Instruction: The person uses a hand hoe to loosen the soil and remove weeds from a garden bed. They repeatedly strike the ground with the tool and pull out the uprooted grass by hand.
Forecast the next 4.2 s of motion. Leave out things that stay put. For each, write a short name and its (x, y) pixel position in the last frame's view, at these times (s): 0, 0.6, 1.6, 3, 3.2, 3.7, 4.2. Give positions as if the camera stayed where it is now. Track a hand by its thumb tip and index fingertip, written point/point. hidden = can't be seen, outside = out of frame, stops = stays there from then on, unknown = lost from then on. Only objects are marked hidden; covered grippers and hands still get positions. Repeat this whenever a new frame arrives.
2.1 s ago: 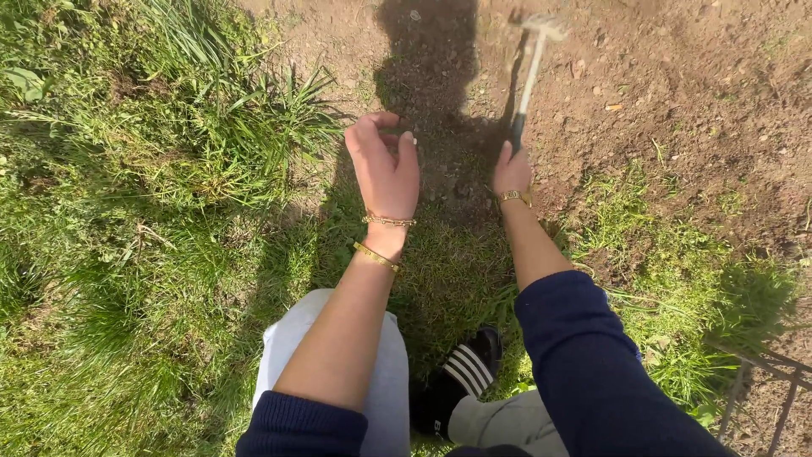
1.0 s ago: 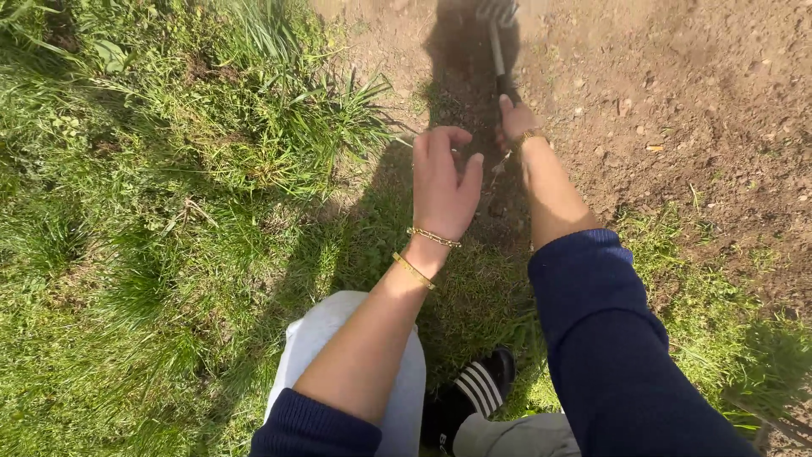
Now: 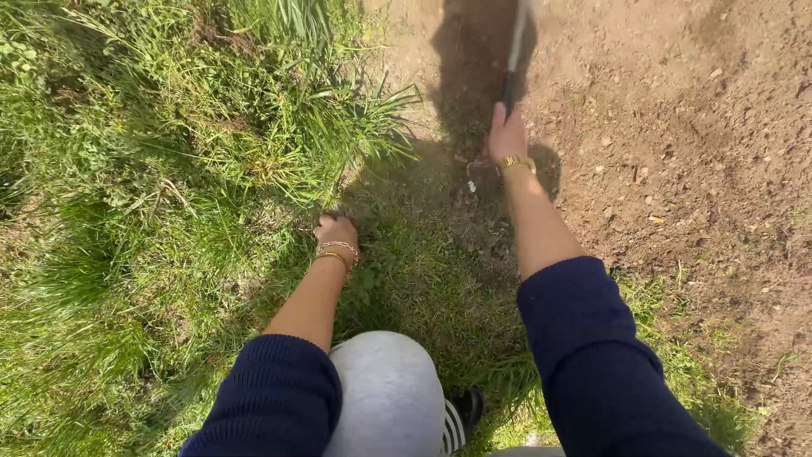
hand hoe with rake tines and black grip: (513, 61) (455, 71) (577, 93) (477, 178) (451, 200) (492, 229) (736, 339)
left hand: (346, 230)/(342, 232) (346, 240)/(343, 234) (343, 235)/(340, 235) (348, 228)/(347, 231) (348, 232)/(346, 234) (352, 235)/(338, 234) (344, 227)/(329, 218)
right hand: (496, 103)/(494, 122) (440, 127)/(449, 139) (549, 153)/(538, 164) (459, 232)/(457, 240) (443, 247)/(447, 256) (491, 269)/(492, 292) (747, 409)/(742, 408)

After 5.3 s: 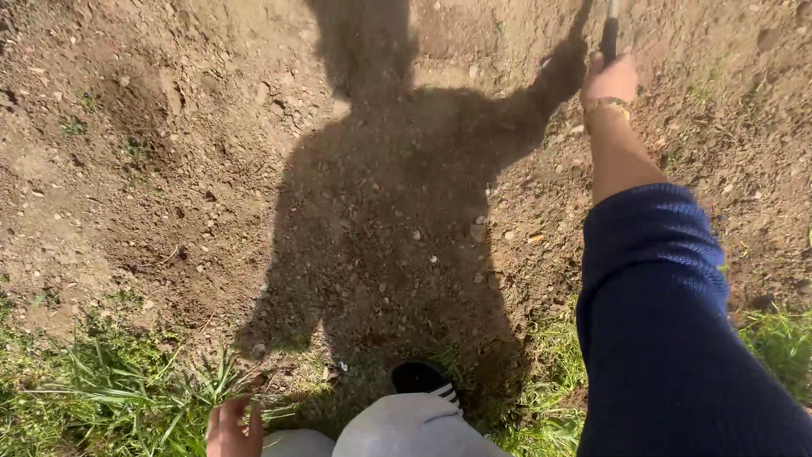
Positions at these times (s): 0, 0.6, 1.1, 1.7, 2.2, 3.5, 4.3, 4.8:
hand hoe with rake tines and black grip: (612, 23) (573, 68) (616, 75) (527, 158) (577, 0) (468, 72) outside (522, 91)
left hand: (259, 406)/(247, 400) (261, 421)/(252, 418) outside outside outside (348, 269)/(309, 265) (350, 273)/(310, 268) (344, 271)/(307, 260)
right hand: (598, 55)/(607, 68) (567, 111)/(577, 121) (584, 127)/(617, 124) (530, 198)/(539, 201) outside (467, 122)/(491, 121) (448, 12)/(460, 21) (513, 151)/(527, 154)

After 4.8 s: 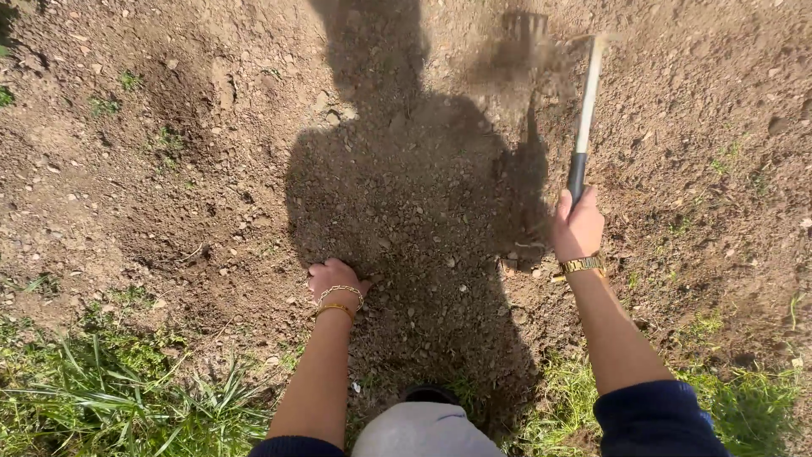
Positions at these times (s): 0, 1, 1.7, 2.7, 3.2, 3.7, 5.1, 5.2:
hand hoe with rake tines and black grip: (582, 135) (470, 81) (463, 82) (347, 53) (283, 166) (224, 181) (155, 230) (88, 141)
left hand: (367, 283)/(328, 266) (357, 280)/(329, 270) (343, 272)/(332, 274) (338, 268)/(339, 270) (349, 267)/(340, 268) (237, 388)/(193, 392) (251, 378)/(221, 376) (247, 382)/(217, 379)
right hand: (565, 190)/(575, 194) (455, 131)/(472, 141) (454, 128)/(468, 147) (335, 108)/(363, 114) (292, 209)/(315, 221) (231, 225)/(262, 219) (202, 257)/(222, 246) (129, 183)/(165, 175)

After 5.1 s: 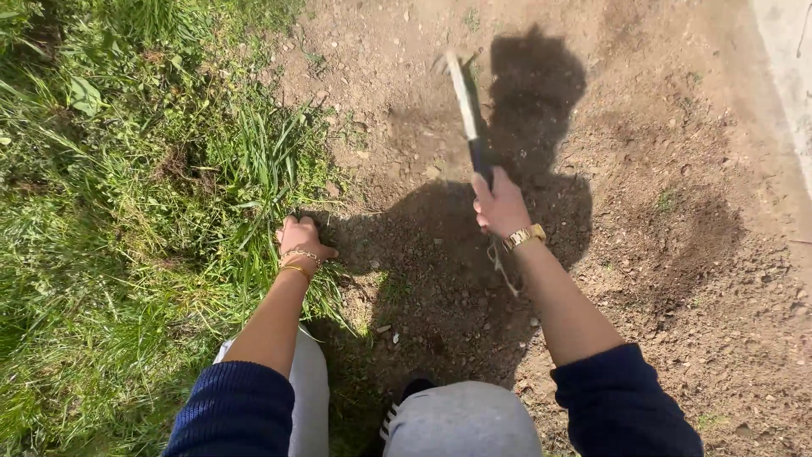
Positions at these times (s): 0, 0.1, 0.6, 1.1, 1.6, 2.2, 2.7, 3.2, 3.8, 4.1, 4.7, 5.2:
hand hoe with rake tines and black grip: (471, 129) (519, 58) (499, 68) (495, 81) (488, 3) (440, 26) (424, 11) (415, 64) (376, 87) (391, 196) (367, 188) (376, 82)
left hand: (332, 257)/(310, 235) (331, 257)/(308, 233) (333, 257)/(311, 238) (329, 260)/(311, 241) (327, 257)/(314, 237) (314, 220)/(313, 230) (330, 260)/(315, 238) (333, 262)/(319, 240) (330, 238)/(312, 228) (335, 257)/(313, 234) stops
right hand: (481, 173)/(481, 177) (505, 98)/(508, 110) (496, 112)/(505, 129) (485, 117)/(506, 123) (456, 38)/(469, 56) (424, 67)/(432, 77) (409, 52)/(418, 61) (415, 103)/(420, 117) (377, 132)/(399, 141) (406, 240)/(431, 228) (387, 228)/(410, 220) (382, 122)/(397, 125)

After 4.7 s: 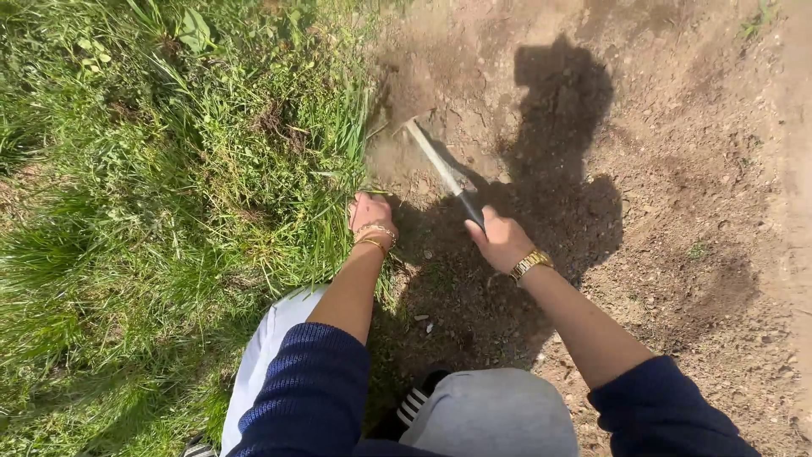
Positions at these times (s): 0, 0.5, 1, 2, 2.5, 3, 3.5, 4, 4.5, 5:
hand hoe with rake tines and black grip: (452, 183) (483, 82) (573, 123) (547, 220) (527, 140) (545, 106) (503, 175) (455, 125) (573, 209) (584, 209)
left hand: (385, 231)/(376, 212) (387, 235)/(376, 208) (392, 232)/(378, 208) (385, 260)/(363, 241) (369, 215)/(360, 221) (368, 235)/(359, 237) (362, 226)/(361, 231) (380, 250)/(369, 235) (374, 239)/(370, 235) (378, 255)/(358, 231)
right hand: (466, 226)/(483, 221) (479, 122)/(489, 127) (551, 148)/(553, 165) (536, 253)/(533, 267) (517, 169)/(511, 187) (531, 138)/(518, 160) (496, 237)/(498, 223) (461, 164)/(463, 171) (563, 233)/(556, 250) (569, 233)/(561, 255)

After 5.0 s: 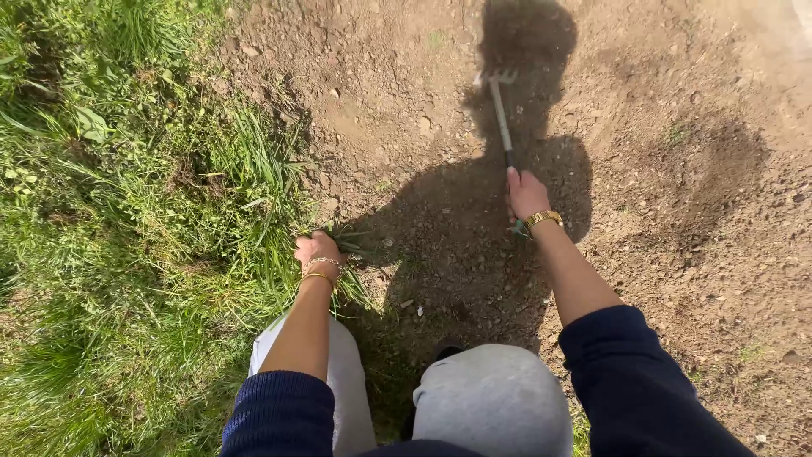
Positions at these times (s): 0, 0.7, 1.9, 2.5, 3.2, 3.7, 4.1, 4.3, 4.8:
hand hoe with rake tines and black grip: (506, 140) (494, 86) (477, 73) (551, 170) (585, 156) (615, 232) (581, 320) (589, 355) (598, 384)
left hand: (345, 259)/(318, 244) (348, 260)/(320, 246) (332, 251)/(323, 246) (349, 256)/(321, 240) (376, 278)/(354, 255) outside outside outside outside
right hand: (498, 169)/(507, 193) (486, 114)/(486, 142) (478, 112)/(470, 130) (531, 207)/(521, 214) (570, 180)/(563, 195) (607, 264)/(598, 266) (571, 354)/(558, 361) (577, 386)/(562, 381) (581, 408)/(564, 406)

